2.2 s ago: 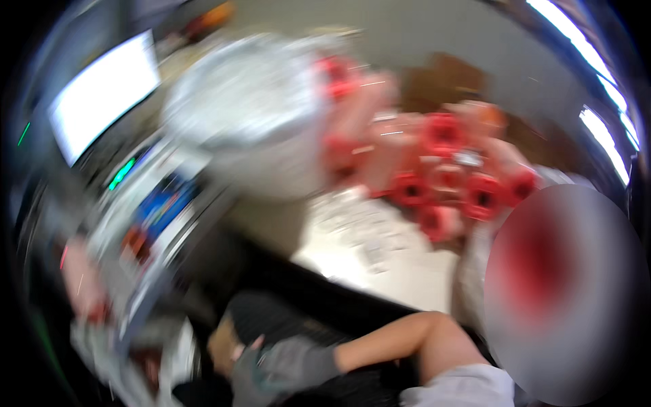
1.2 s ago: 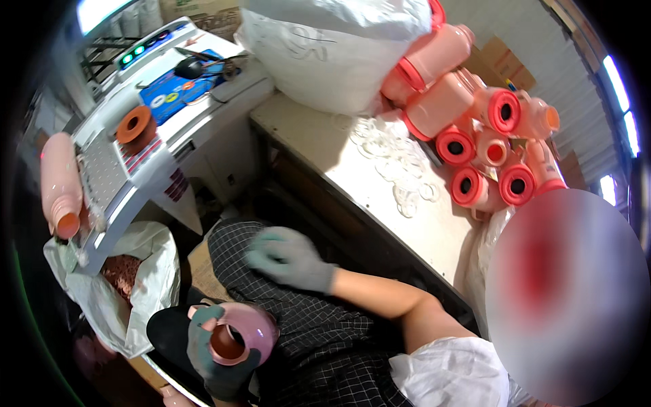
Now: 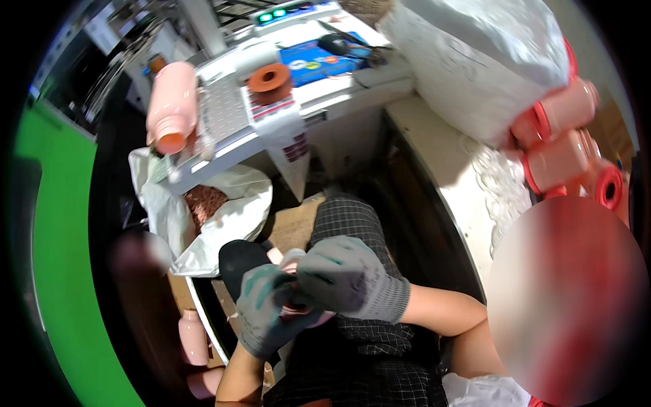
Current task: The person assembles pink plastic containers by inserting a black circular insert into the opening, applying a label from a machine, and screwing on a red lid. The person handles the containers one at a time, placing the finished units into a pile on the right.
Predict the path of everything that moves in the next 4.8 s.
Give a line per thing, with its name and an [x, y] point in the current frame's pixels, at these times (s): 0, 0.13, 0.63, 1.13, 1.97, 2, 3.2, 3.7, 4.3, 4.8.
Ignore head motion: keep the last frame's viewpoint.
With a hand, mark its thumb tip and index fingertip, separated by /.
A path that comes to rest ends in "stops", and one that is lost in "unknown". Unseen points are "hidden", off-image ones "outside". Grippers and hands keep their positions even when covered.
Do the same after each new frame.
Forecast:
pink plastic container: [303, 288] [286, 285] [289, 282] [301, 288] [305, 282] [306, 282] [395, 222] [383, 227] [372, 233] [312, 124]
pink plastic container: [172, 106] [172, 106] [172, 106] [172, 106] [172, 106] [172, 106] [172, 106] [172, 106] [172, 106] [161, 116]
red and white barcode label: hidden hidden hidden hidden hidden hidden hidden hidden [343, 214] [272, 87]
white plastic ring: [295, 258] [289, 271] hidden hidden hidden hidden hidden hidden hidden hidden
left hand: [310, 302]/[297, 284] [313, 309]/[293, 298] [302, 295]/[288, 275] [301, 291]/[293, 279] [291, 283]/[290, 270] [292, 282]/[292, 269] [285, 160]/[263, 147] [292, 200]/[287, 197] [322, 222]/[307, 223] [181, 165]/[177, 157]
right hand: [303, 301]/[298, 275] [302, 320]/[294, 290] [314, 314]/[308, 298] [314, 317]/[315, 302] [302, 322]/[312, 307] [302, 322]/[312, 307] [413, 291]/[452, 236] [398, 292]/[435, 249] [391, 296]/[412, 262] [351, 195]/[383, 127]

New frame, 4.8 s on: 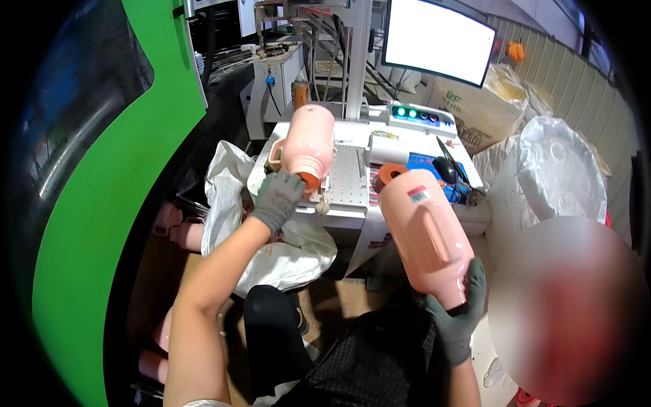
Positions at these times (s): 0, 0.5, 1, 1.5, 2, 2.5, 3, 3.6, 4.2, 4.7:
pink plastic container: [427, 236] [316, 141] [318, 134] [313, 143] stops
pink plastic container: [307, 144] [331, 356] [335, 353] [351, 353] [390, 365] [375, 360] [336, 351] [361, 330] [384, 335] [375, 329]
red lid: hidden hidden hidden hidden hidden hidden outside [446, 348] [437, 347] [430, 345]
red and white barcode label: [418, 194] hidden hidden hidden hidden hidden [346, 377] [366, 325] [392, 329] [393, 329]
left hand: [296, 195]/[298, 186] [341, 362]/[337, 350] [321, 367]/[326, 344] [312, 334]/[332, 293] [371, 358]/[380, 314] [368, 354]/[371, 311] [301, 293]/[304, 282] [313, 311]/[308, 292] [309, 309]/[318, 302] [321, 305]/[317, 298]
right hand: [429, 300]/[475, 263] [320, 177]/[301, 155] [286, 182]/[285, 165] [501, 388]/[508, 386] unknown

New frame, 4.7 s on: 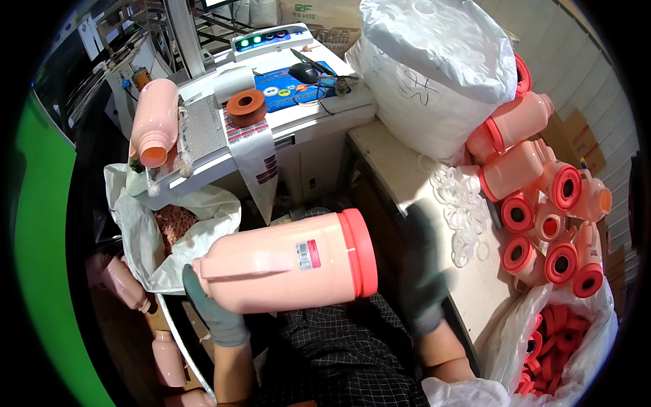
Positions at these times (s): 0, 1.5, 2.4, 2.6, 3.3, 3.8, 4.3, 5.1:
pink plastic container: [280, 265] [610, 253] hidden hidden hidden hidden hidden hidden
pink plastic container: [189, 400] hidden [210, 402] outside [286, 293] [278, 288] [266, 290] [266, 294]
left hand: [223, 268]/[218, 263] [326, 262]/[325, 241] [194, 400]/outside [196, 401]/[188, 404] [326, 328]/[285, 288] [303, 301]/[289, 273] [295, 297]/[260, 267] [305, 299]/[278, 271]
right hand: [445, 267]/[397, 206] [616, 266]/[622, 281] [316, 273]/[306, 242] [276, 309]/[261, 289] [290, 309]/[296, 272] [301, 335]/[306, 305] [281, 308]/[274, 289] [308, 315]/[309, 309]

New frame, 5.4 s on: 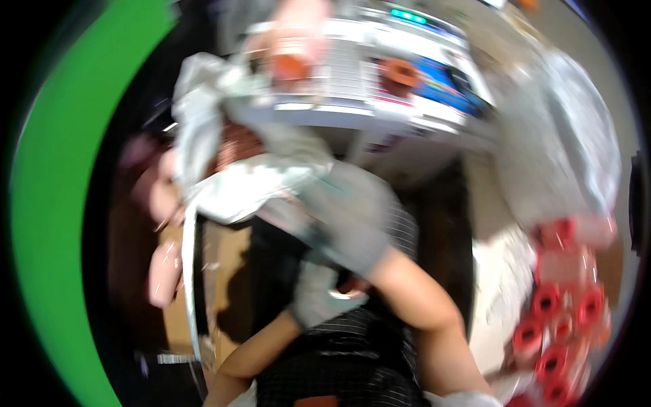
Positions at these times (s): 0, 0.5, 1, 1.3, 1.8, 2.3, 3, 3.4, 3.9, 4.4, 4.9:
pink plastic container: [346, 280] [337, 263] [326, 260] [348, 261] [358, 257] [339, 258] [344, 250] [342, 250] [341, 251] [350, 251] [356, 256]
white plastic ring: hidden hidden hidden [489, 312] [479, 259] [341, 262] [341, 260] [343, 262] [344, 263] hidden hidden
left hand: [360, 291]/[352, 256] [342, 278]/[335, 240] [328, 272]/[315, 234] [332, 274]/[339, 227] [357, 275]/[354, 235] [348, 278]/[345, 259] [345, 285]/[341, 270] [345, 289]/[339, 270] [341, 287]/[341, 267] [334, 260]/[336, 242] [344, 252]/[350, 231]
right hand: [294, 240]/[285, 211] [400, 219]/[395, 217] [487, 306]/[494, 306] [485, 309]/[488, 310] [471, 271]/[474, 266] [354, 286]/[352, 259] [351, 283]/[358, 271] [353, 285]/[362, 269] [355, 295]/[356, 273] [349, 285]/[355, 271] [360, 287]/[357, 262]

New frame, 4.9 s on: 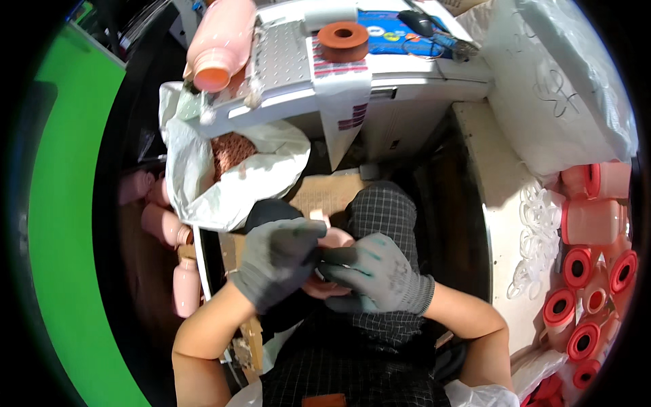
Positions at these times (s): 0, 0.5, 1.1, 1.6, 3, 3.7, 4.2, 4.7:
pink plastic container: [222, 43] [222, 43] [222, 43] [222, 43] [222, 43] [211, 43] [269, 311] [267, 314]
pink plastic container: [330, 260] [331, 257] [331, 257] [331, 257] [332, 291] [408, 124] [217, 40] [211, 38]
red and white barcode label: hidden [375, 126] [364, 125] [364, 125] [294, 286] [399, 60] hidden hidden
left hand: [319, 256]/[321, 234] [349, 145]/[357, 134] [358, 126]/[354, 113] [354, 124]/[350, 118] [291, 287]/[293, 295] [218, 100]/[213, 89] [284, 301]/[271, 293] [273, 312]/[271, 274]
right hand: [339, 293]/[329, 268] [392, 141]/[401, 125] [363, 133]/[358, 125] [365, 136]/[360, 124] [374, 344]/[404, 296] [467, 216]/[489, 158] [222, 93]/[204, 50] [204, 94]/[193, 63]

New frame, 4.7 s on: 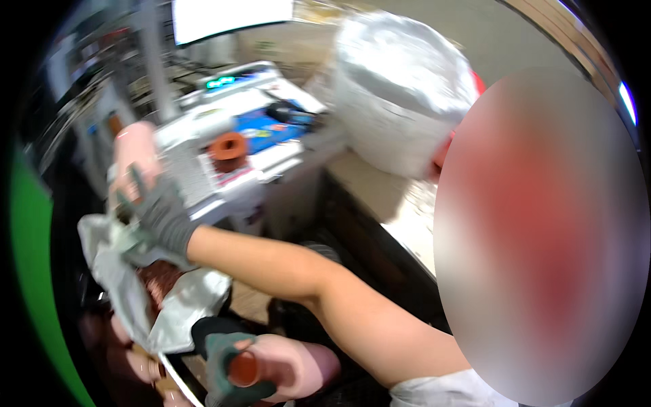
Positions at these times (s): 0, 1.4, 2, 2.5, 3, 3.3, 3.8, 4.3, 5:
pink plastic container: [285, 368] [294, 304] [315, 303] [339, 295] [598, 204] [618, 268] hidden hidden hidden
pink plastic container: [132, 366] [132, 366] [132, 366] [132, 366] [132, 366] [132, 366] [132, 366] [131, 364] [247, 339]
red lid: hidden [379, 254] [379, 271] [412, 259] [604, 252] [614, 295] hidden hidden hidden
red and white barcode label: hidden [315, 314] [336, 304] [379, 304] hidden hidden hidden hidden hidden
left hand: [283, 375]/[267, 343] [244, 323]/[232, 311] [245, 337]/[245, 322] [269, 335]/[234, 296] [398, 307]/[384, 246] [363, 301]/[356, 263] [268, 311]/[234, 297] [146, 356]/[145, 363] [278, 382]/[236, 365]
right hand: [143, 216]/[130, 186] [373, 276]/[378, 237] [376, 302]/[375, 267] [400, 260]/[384, 251] [581, 246]/[577, 230] [622, 282]/[618, 291] [492, 230]/[497, 214] [318, 306]/[306, 290] [277, 371]/[247, 340]

